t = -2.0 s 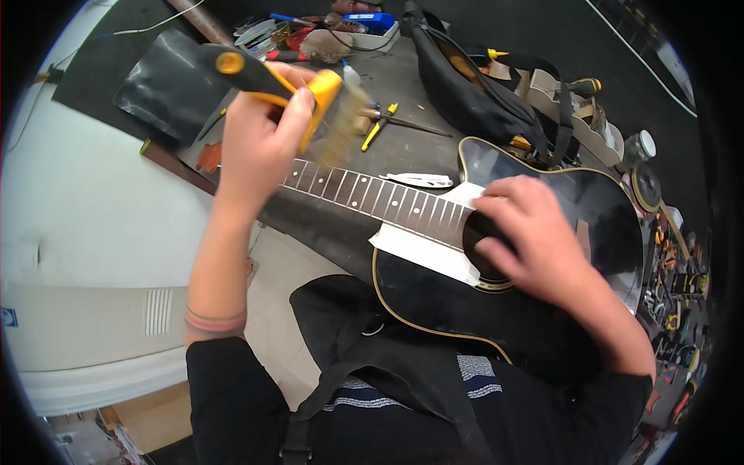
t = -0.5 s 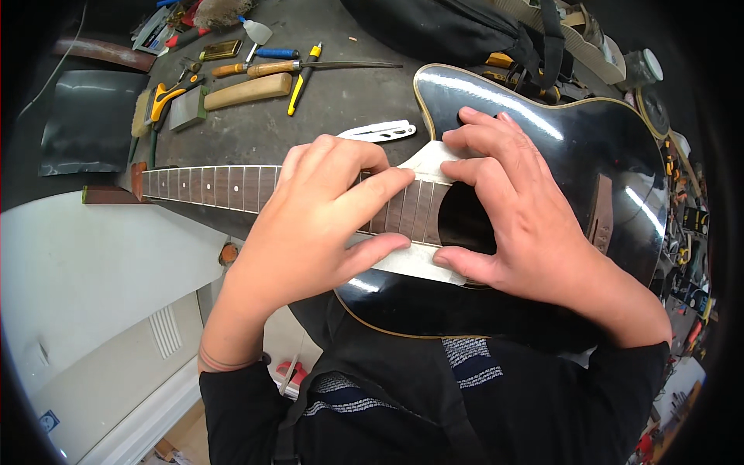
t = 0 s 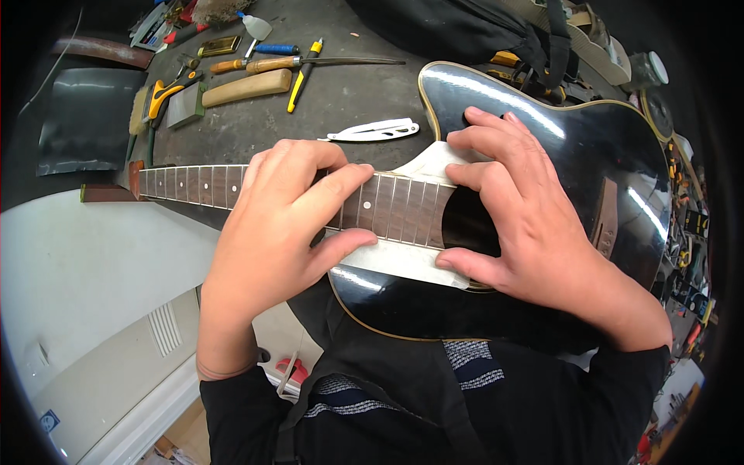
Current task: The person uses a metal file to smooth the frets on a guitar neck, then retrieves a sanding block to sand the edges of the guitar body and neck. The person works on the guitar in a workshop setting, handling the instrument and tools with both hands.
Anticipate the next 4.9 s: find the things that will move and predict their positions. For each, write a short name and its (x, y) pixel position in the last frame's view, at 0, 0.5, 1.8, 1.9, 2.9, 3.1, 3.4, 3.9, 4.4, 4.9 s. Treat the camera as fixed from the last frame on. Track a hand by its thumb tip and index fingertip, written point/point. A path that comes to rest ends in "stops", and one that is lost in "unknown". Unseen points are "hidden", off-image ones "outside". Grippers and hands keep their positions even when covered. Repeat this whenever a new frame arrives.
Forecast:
black acoustic guitar: (445, 217) (445, 215) (451, 215) (450, 213) (402, 258) (255, 409) (158, 464) (79, 368) (65, 342) (194, 245)
dark neck support block: hidden hidden hidden hidden (211, 175) (259, 175) hidden hidden hidden hidden
left hand: (363, 243)/(365, 172) (326, 234)/(309, 165) (363, 271)/(390, 242) (363, 276)/(389, 248) (219, 187)/(201, 162) (260, 189)/(249, 165) (302, 201)/(301, 175) (236, 322)/(256, 293) (215, 310)/(223, 298) (127, 218)/(138, 208)
right hand: (458, 253)/(457, 175) (460, 255)/(427, 181) (462, 236)/(430, 165) (461, 236)/(429, 166) (222, 248)/(312, 235) (119, 313)/(203, 278) (46, 317)/(108, 279) unknown

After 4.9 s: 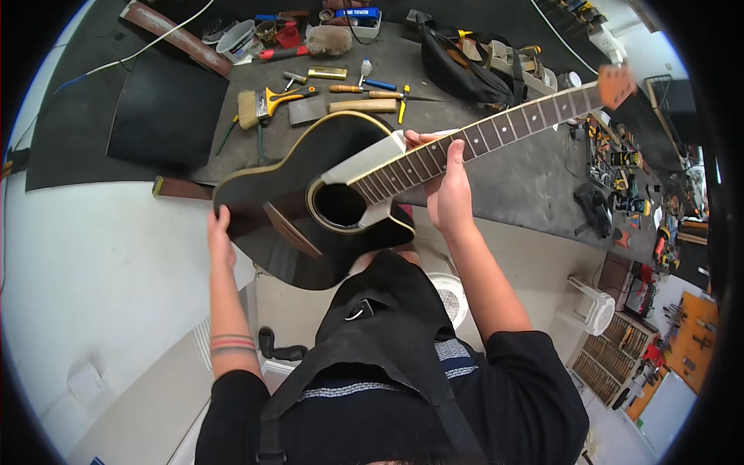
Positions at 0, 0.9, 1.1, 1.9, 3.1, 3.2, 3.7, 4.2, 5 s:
black acoustic guitar: (360, 194) (361, 183) (357, 186) (383, 174) (393, 172) (396, 169) (398, 174) (395, 161) (395, 161)
yellow-handled paintbrush: (270, 102) (270, 102) (270, 102) (270, 102) (270, 102) (270, 102) (270, 102) (278, 71) (280, 69)
small file with orange handle: (355, 90) (355, 90) (355, 90) (355, 90) (355, 90) (355, 90) (343, 91) (341, 74) (199, 171)
dark neck support block: hidden (425, 159) (416, 162) (460, 169) hidden hidden hidden hidden (463, 158)
white folding razor: (444, 134) (444, 134) (444, 134) (444, 134) (436, 138) (449, 118) (457, 114) stops
long wooden block: (363, 106) (363, 106) (363, 106) (363, 106) (363, 106) (363, 106) (351, 111) (346, 93) hidden
small blue-handled hammer: (379, 84) (379, 84) (379, 84) (379, 84) (379, 84) (379, 84) (384, 79) (389, 74) (371, 69)
left hand: (223, 205)/(222, 200) (231, 133)/(222, 136) (230, 136)/(216, 147) (245, 116)/(235, 129) (244, 110)/(251, 116) (237, 109)/(245, 112) (254, 112)/(266, 123) (264, 86)/(270, 90) (210, 165)/(211, 169)
right hand: (460, 140)/(420, 138) (414, 176)/(422, 141) (409, 174)/(409, 150) (465, 183)/(472, 166) (449, 144)/(446, 132) (454, 132)/(454, 121) (371, 121)/(356, 102) (360, 98)/(352, 84) (333, 113)/(298, 95)

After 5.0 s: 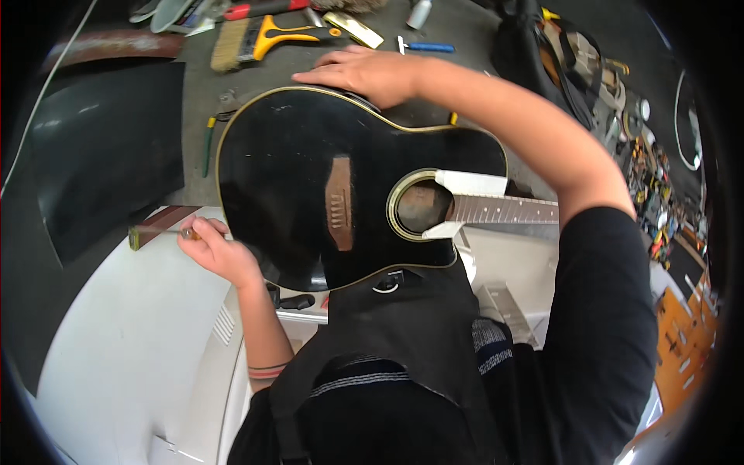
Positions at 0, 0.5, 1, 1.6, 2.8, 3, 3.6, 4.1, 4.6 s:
small file with orange handle: (186, 234) (201, 241) (308, 231) (484, 272) outside outside outside (450, 209) (428, 222)
long file with wooden handle: hidden hidden (440, 71) (472, 84) (472, 84) (472, 84) (472, 84) (472, 84) hidden
grey sanding block: hidden (274, 75) (458, 57) (502, 78) (502, 78) (502, 78) (502, 78) (502, 78) hidden
black zippered bag: (544, 70) (544, 70) (544, 70) (544, 70) (549, 73) (528, 59) (556, 87) (573, 132) (573, 132)
left hand: (197, 216)/(198, 214) (207, 228)/(210, 225) (303, 236)/(303, 206) (462, 267)/(461, 243) (494, 5)/(479, 9) outside/(465, 5) (516, 12)/(495, 6) (433, 201)/(434, 189) (413, 225)/(419, 203)
right hand: (357, 100)/(302, 78) (319, 82)/(278, 67) (477, 81)/(470, 42) (479, 235)/(472, 234) (508, 20)/(511, 36) (543, 73)/(543, 87) (606, 113)/(602, 117) (457, 204)/(457, 188) (468, 207)/(463, 192)

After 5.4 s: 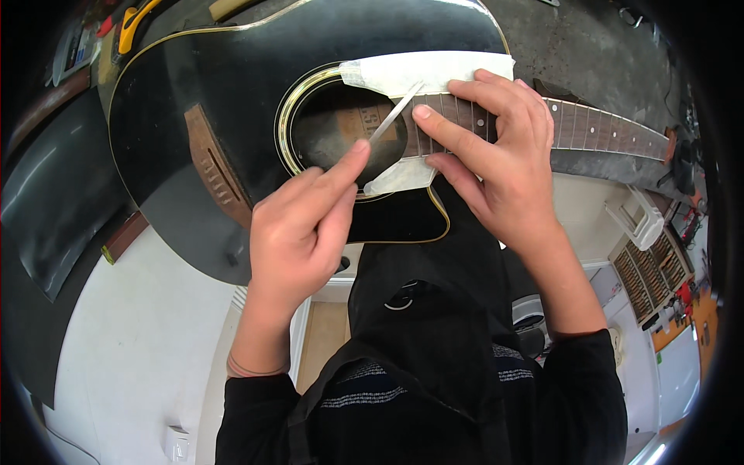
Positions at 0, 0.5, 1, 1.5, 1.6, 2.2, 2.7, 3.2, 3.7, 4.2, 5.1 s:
black acoustic guitar: (408, 126) (410, 126) (413, 127) (413, 127) (412, 127) (409, 128) (407, 127) (403, 124) (399, 124) (394, 127) (385, 130)
small file with orange handle: (379, 133) (370, 146) (374, 138) (408, 125) (394, 134) (386, 134) (415, 121) (433, 120) (421, 114) (418, 133) (429, 126)
left hand: (343, 191)/(358, 143) (337, 203)/(348, 159) (343, 195)/(353, 151) (360, 181)/(382, 135) (358, 191)/(372, 145) (357, 195)/(368, 145) (370, 181)/(395, 133) (372, 185)/(410, 134) (378, 186)/(410, 132) (383, 191)/(406, 143) (395, 184)/(416, 136)
right hand: (444, 159)/(424, 117) (482, 150)/(517, 72) (487, 157)/(524, 91) (488, 157)/(523, 90) (487, 157)/(522, 90) (485, 159)/(522, 91) (485, 158)/(522, 89) (486, 157)/(520, 90) (485, 156)/(518, 90) (526, 155)/(549, 92) (526, 155)/(548, 95)

